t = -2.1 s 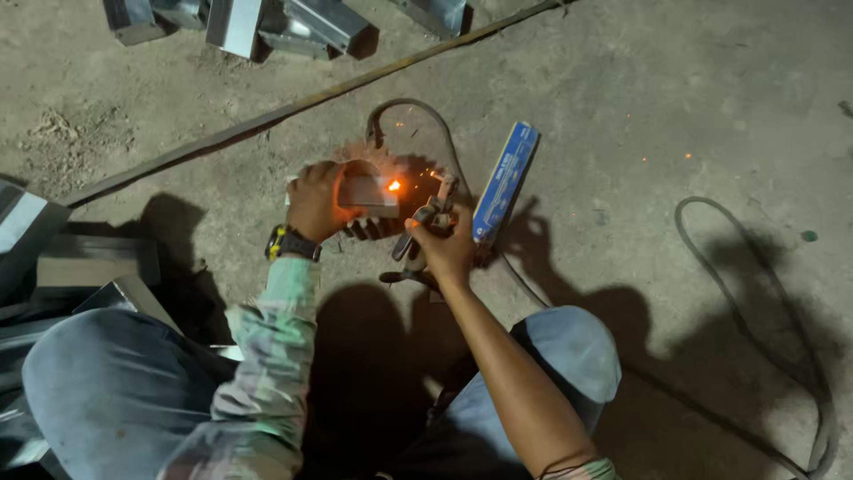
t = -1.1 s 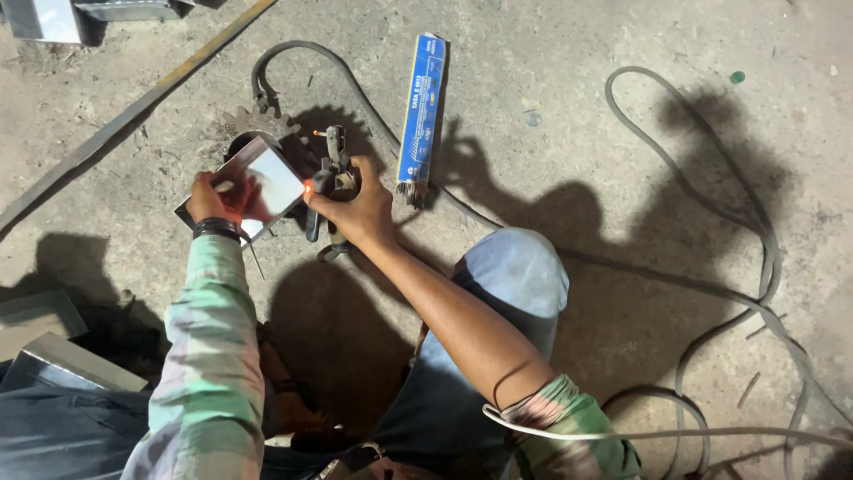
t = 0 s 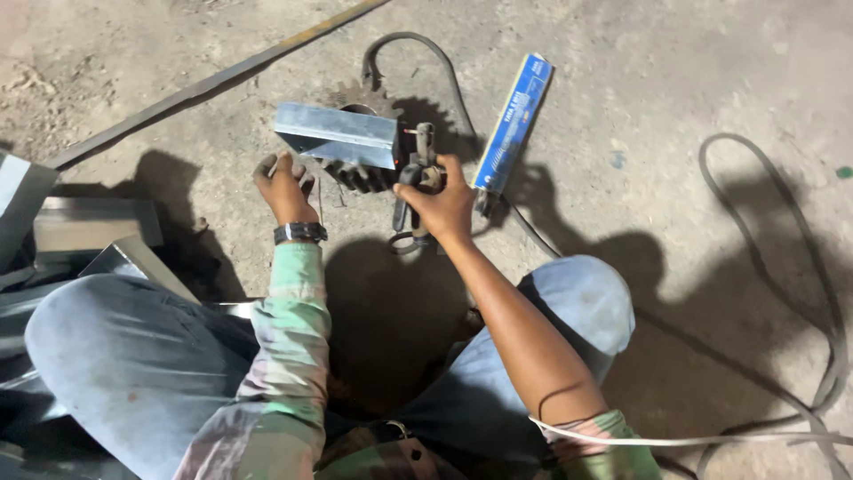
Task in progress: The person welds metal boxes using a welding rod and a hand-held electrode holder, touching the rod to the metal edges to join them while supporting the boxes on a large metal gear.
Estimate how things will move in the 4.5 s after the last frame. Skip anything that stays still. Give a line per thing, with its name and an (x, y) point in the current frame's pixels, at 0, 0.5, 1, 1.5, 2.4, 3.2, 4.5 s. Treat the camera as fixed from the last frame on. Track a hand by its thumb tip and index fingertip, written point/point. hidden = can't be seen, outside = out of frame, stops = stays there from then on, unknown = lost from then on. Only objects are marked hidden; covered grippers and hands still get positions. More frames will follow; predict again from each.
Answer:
hand-held electrode holder: (418, 181) (416, 188) (420, 186) (421, 187) (423, 188) (419, 187) (472, 190)
galvanized metal box: (339, 135) (339, 135) (339, 135) (339, 135) (342, 111) (352, 142) (354, 143)
left hand: (285, 154)/(275, 155) (262, 157)/(246, 153) (263, 158)/(248, 153) (268, 159)/(252, 157) (338, 103)/(330, 99) (309, 105)/(304, 103) (350, 157)/(357, 126)
right hand: (397, 186)/(432, 163) (399, 195)/(429, 168) (401, 192)/(428, 160) (402, 191)/(429, 163) (404, 188)/(434, 169) (401, 191)/(427, 165) (497, 154)/(490, 168)

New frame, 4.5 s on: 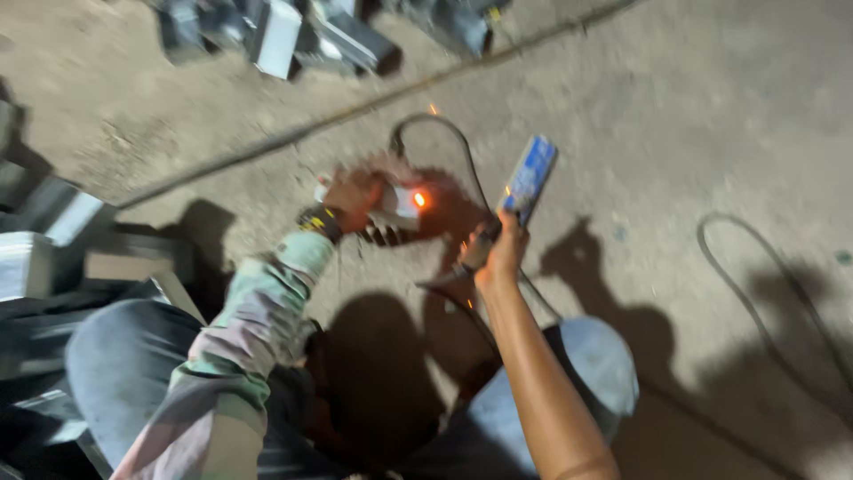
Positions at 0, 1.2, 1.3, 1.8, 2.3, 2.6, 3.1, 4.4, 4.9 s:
hand-held electrode holder: (482, 243) (459, 243) (456, 243) (458, 232) (451, 234) (443, 241) (432, 237) (424, 235) (427, 242)
galvanized metal box: (376, 200) outside outside outside outside outside outside hidden hidden
galvanized metal box: (157, 293) (179, 295) (196, 285) (274, 238) (349, 194) (367, 195) stops
left hand: (370, 212)/(378, 185) (260, 248)/(244, 251) (272, 240)/(257, 241) (294, 223)/(287, 215) (359, 197)/(352, 194) (385, 197)/(375, 189) (335, 221)/(328, 220) (325, 229)/(320, 226) (322, 226)/(321, 225)
right hand: (505, 211)/(498, 223) (452, 234)/(461, 228) (446, 238)/(458, 230) (445, 223)/(459, 226) (440, 230)/(455, 227) (430, 236)/(457, 226) (415, 244)/(448, 219) (410, 243)/(439, 214) (413, 239)/(436, 215)

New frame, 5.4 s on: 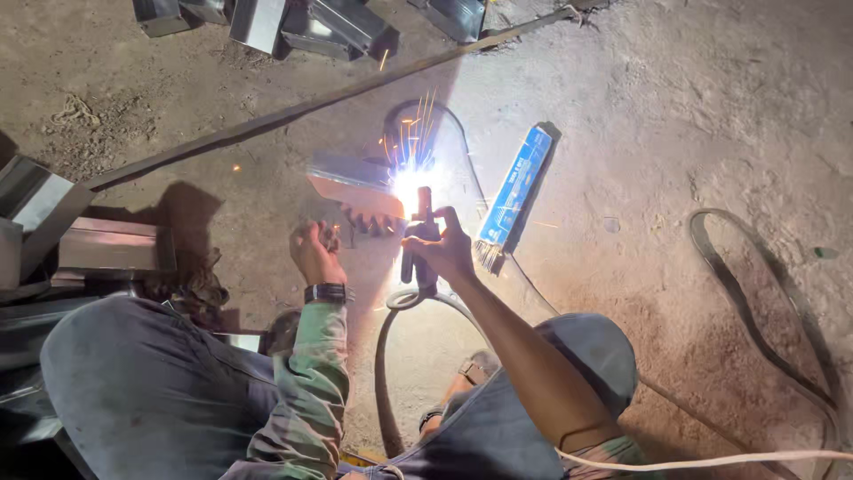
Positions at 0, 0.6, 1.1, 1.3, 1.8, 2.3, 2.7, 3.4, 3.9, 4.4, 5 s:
left hand: (311, 222)/(309, 223) (317, 224)/(316, 225) (316, 228)/(313, 226) (315, 228)/(313, 226) (316, 226)/(314, 226) (333, 178)/(317, 168) (371, 170)/(372, 163) (303, 175)/(301, 174) (289, 179)/(286, 177) (290, 180)/(286, 183) (309, 188)/(307, 185)
right hand: (407, 242)/(430, 220) (406, 240)/(429, 217) (403, 244)/(427, 221) (403, 243)/(424, 220) (402, 240)/(422, 213) (418, 229)/(437, 214) (416, 230)/(438, 214) (409, 238)/(432, 212) (409, 236)/(428, 209) (419, 228)/(421, 219) (408, 241)/(425, 221)

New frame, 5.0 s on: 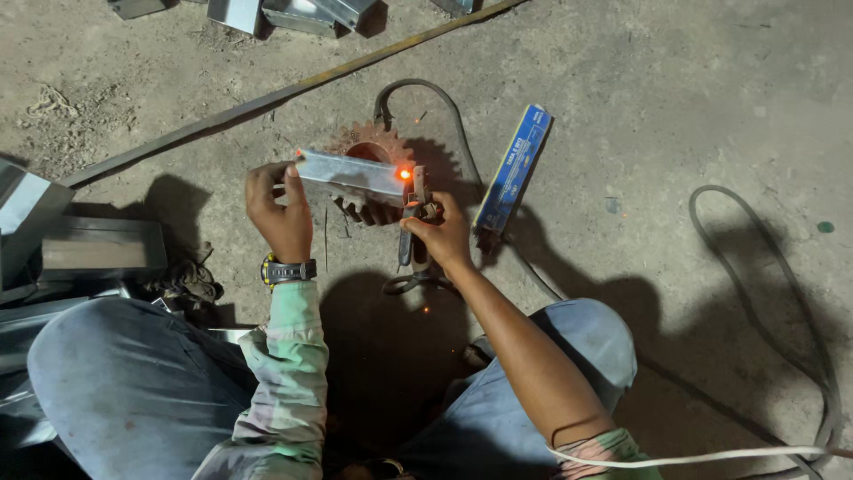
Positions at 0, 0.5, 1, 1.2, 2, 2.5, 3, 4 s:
left hand: (298, 170)/(296, 167) (358, 202)/(353, 187) (335, 154)/(341, 160) (342, 156)/(342, 156) (327, 172)/(322, 176) (287, 190)/(284, 191) (283, 191)/(281, 195) (277, 191)/(279, 194)
right hand: (404, 223)/(421, 202) (421, 214)/(429, 197) (409, 219)/(429, 195) (408, 221)/(429, 196) (402, 225)/(423, 199) (412, 217)/(424, 204) (413, 215)/(424, 194) (402, 218)/(420, 195)

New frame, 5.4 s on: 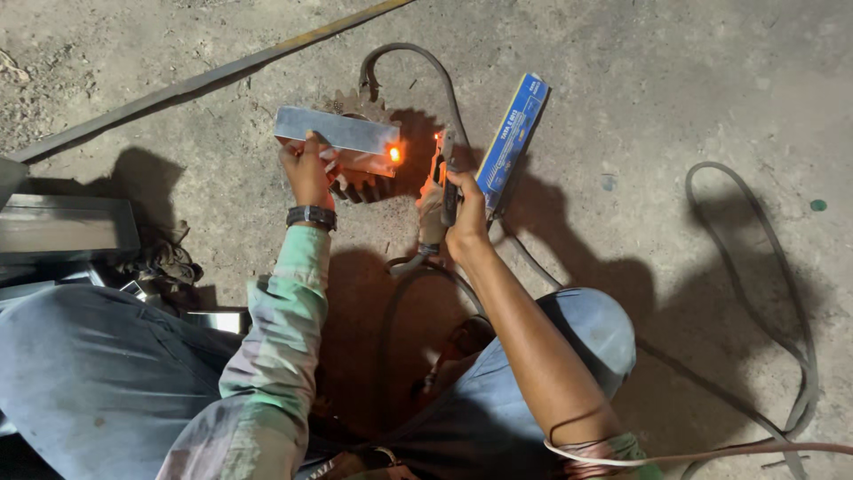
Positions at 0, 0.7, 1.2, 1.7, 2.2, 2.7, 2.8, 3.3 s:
hand-held electrode holder: (437, 191) (433, 192) (428, 190) (424, 189) (461, 206) (570, 213) (578, 212) (654, 196)
left hand: (309, 135)/(304, 141) (290, 159)/(281, 162) (288, 158)/(280, 162) (288, 157)/(282, 160) (312, 145)/(304, 149) (349, 116)/(353, 110) (359, 131)/(364, 125) (394, 204)/(393, 191)
right hand: (455, 173)/(433, 184) (434, 183)/(437, 183) (424, 189)/(445, 182) (419, 188)/(441, 175) (481, 179)/(468, 180) (604, 198)/(584, 191) (618, 197)/(595, 190) (689, 189)/(655, 172)

